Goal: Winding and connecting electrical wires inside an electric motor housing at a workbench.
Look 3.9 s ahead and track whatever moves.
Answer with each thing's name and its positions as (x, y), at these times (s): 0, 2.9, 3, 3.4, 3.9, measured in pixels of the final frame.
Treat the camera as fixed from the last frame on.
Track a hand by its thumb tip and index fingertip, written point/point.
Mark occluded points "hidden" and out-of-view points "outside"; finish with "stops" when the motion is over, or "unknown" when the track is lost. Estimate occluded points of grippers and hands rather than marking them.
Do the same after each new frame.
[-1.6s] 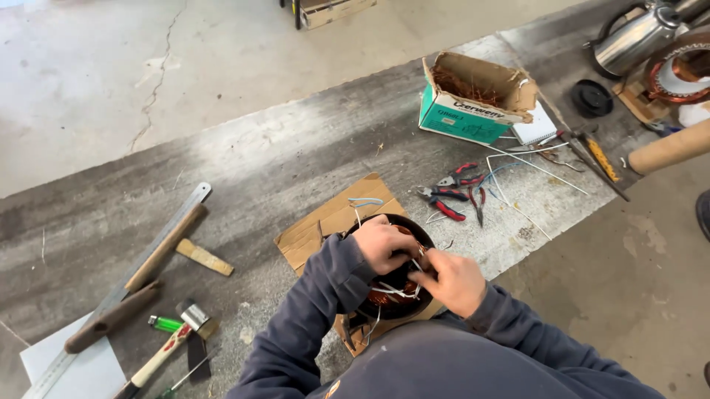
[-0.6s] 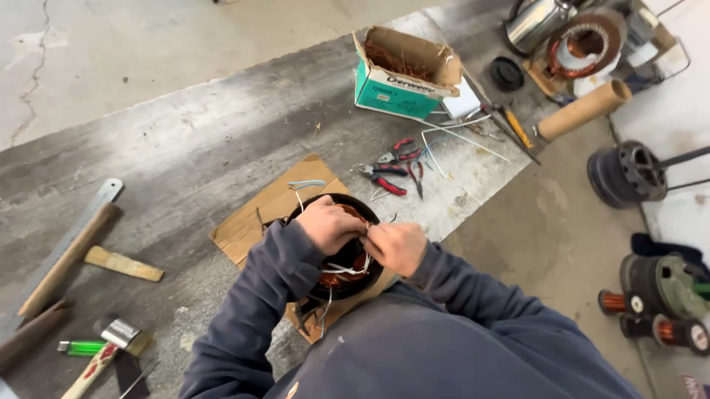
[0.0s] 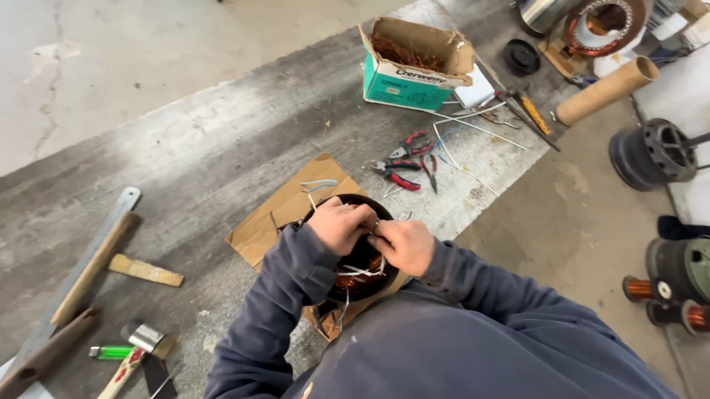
black motor housing with copper windings: (352, 248) (362, 262) (365, 263) (343, 242) (356, 239)
left hand: (369, 232)/(369, 224) (380, 231)/(386, 225) (374, 230)/(383, 220) (358, 227)/(362, 221) (361, 231)/(371, 225)

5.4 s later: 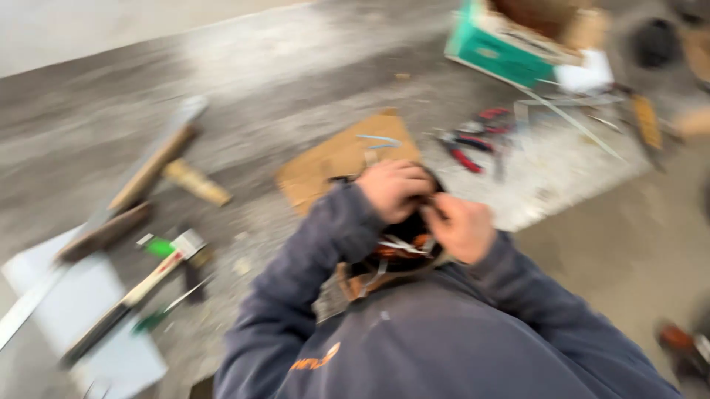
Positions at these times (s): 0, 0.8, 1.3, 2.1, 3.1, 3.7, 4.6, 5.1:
black motor housing with copper windings: (399, 219) (390, 223) (381, 216) (380, 211) (375, 221) (377, 223) (365, 226) (362, 227)
white sleeved lead wire: hidden (417, 211) (411, 212) (409, 204) (402, 205) (401, 241) (391, 252) (386, 250)
left hand: (415, 206)/(427, 194) (405, 204)/(411, 197) (397, 202)/(404, 196) (394, 197)/(418, 183) (391, 200)/(408, 191) (344, 282)/(341, 265) (380, 257)/(379, 247) (376, 250)/(374, 246)
right hand: (424, 209)/(432, 207) (418, 203)/(417, 206) (408, 203)/(411, 207) (409, 211)/(414, 199) (411, 224)/(407, 202) (453, 213)/(447, 207) (393, 259)/(394, 238) (387, 244)/(390, 239)

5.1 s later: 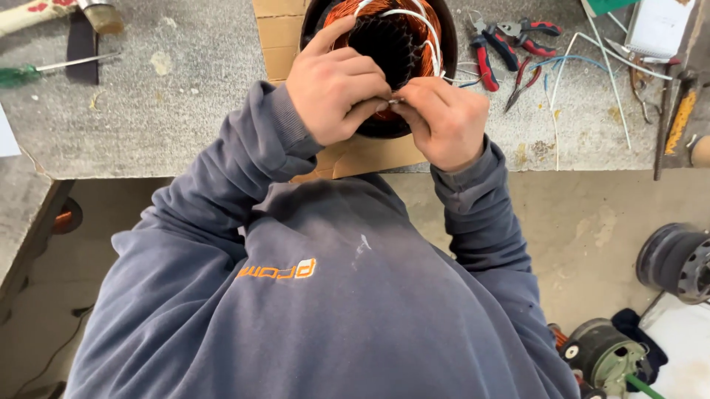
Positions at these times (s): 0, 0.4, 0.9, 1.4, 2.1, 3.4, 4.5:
black motor housing with copper windings: (378, 58) (378, 58) (382, 60) (385, 67) (375, 68) (377, 69) (394, 61)
white sleeved lead wire: (393, 101) (391, 100) (388, 98) (384, 107) (384, 105) (379, 96) (382, 88)
left hand: (378, 102)/(378, 96) (368, 102)/(381, 92) (367, 99)/(373, 97) (366, 106)/(368, 97) (371, 110)/(370, 100) (360, 99)/(362, 91) (360, 87)/(364, 74)
right hand: (397, 97)/(405, 87) (386, 104)/(400, 87) (401, 104)/(393, 93) (396, 109)/(399, 103) (399, 110)/(392, 98) (386, 95)/(391, 88) (401, 101)/(403, 92)

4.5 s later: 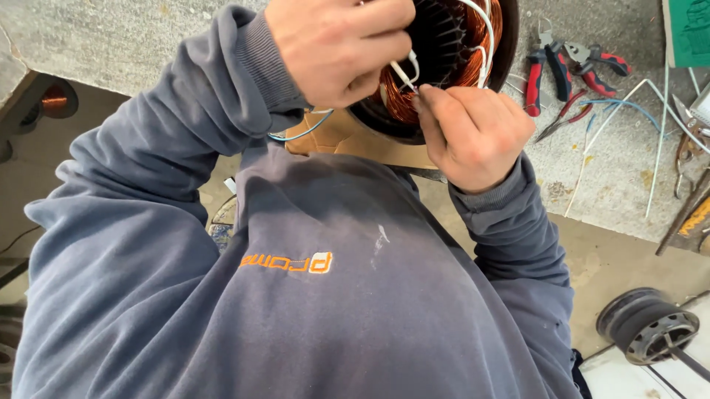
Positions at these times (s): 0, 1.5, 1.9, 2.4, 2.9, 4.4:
black motor housing with copper windings: (427, 47) (430, 67) (454, 66) (463, 102) (460, 122) (458, 121)
white sleeved lead wire: (404, 76) (421, 93) (438, 91) (456, 128) (450, 142) (451, 163)
left hand: (379, 69)/(386, 54) (409, 96)/(416, 86) (423, 95)/(422, 82) (426, 118)/(445, 104) (437, 132)/(445, 128) (427, 153)/(443, 141)
right hand: (424, 99)/(428, 88) (431, 103)/(441, 96) (454, 107)/(457, 95) (476, 155)/(493, 135) (461, 164)/(471, 157) (459, 179)/(475, 166)

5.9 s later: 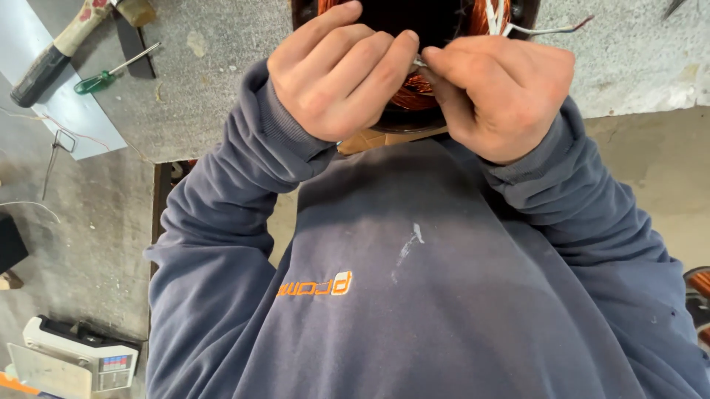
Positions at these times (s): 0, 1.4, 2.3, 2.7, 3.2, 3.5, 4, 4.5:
black motor housing with copper windings: (413, 28) (369, 28) (363, 37) (362, 30) (358, 31) (363, 21) (360, 11) (374, 12)
white sleeved lead wire: (419, 61) (391, 83) (332, 64) (360, 84) (341, 85) (364, 89) (399, 105) (401, 99)
left hand: (373, 58)/(402, 29) (380, 102)/(373, 76) (321, 68)/(343, 7) (326, 68)/(350, 33) (325, 78)/(331, 38) (328, 79)/(337, 52) (333, 95)/(355, 77) (366, 109)/(365, 88)
right hand: (438, 67)/(441, 61) (404, 81)/(403, 73) (352, 87)/(370, 79) (380, 91)/(392, 88) (352, 89)/(387, 86) (387, 97)/(409, 90) (448, 116)/(430, 80) (424, 110)/(419, 90)

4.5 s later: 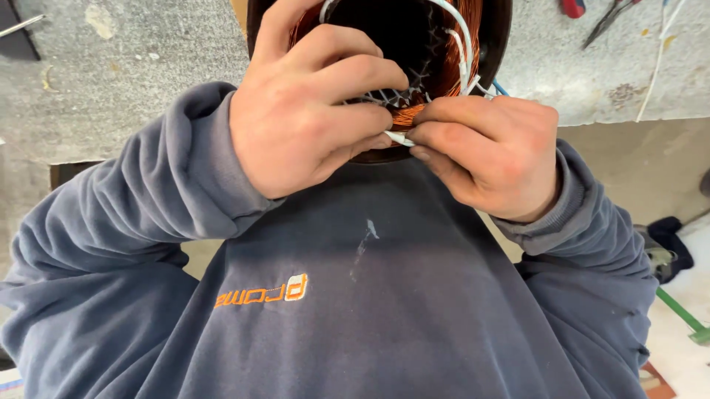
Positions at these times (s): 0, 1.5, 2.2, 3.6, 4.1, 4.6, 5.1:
black motor housing with copper windings: (380, 50) (410, 53) (416, 57) (417, 40) (413, 96) (401, 112) (387, 98)
white sleeved lead wire: (399, 139) (415, 139) (397, 148) (386, 82) (382, 112) (374, 120) (365, 117)
left hand: (365, 146)/(366, 126) (396, 143)/(409, 132) (357, 128)/(380, 113) (348, 114)/(376, 103) (355, 138)/(374, 95) (344, 140)/(356, 111) (334, 127)/(333, 109)
right hand: (416, 148)/(416, 132) (424, 140)/(432, 128) (419, 161)/(425, 140) (369, 127)/(410, 123) (376, 145)/(385, 139) (376, 151)/(390, 149) (374, 158)/(396, 148)

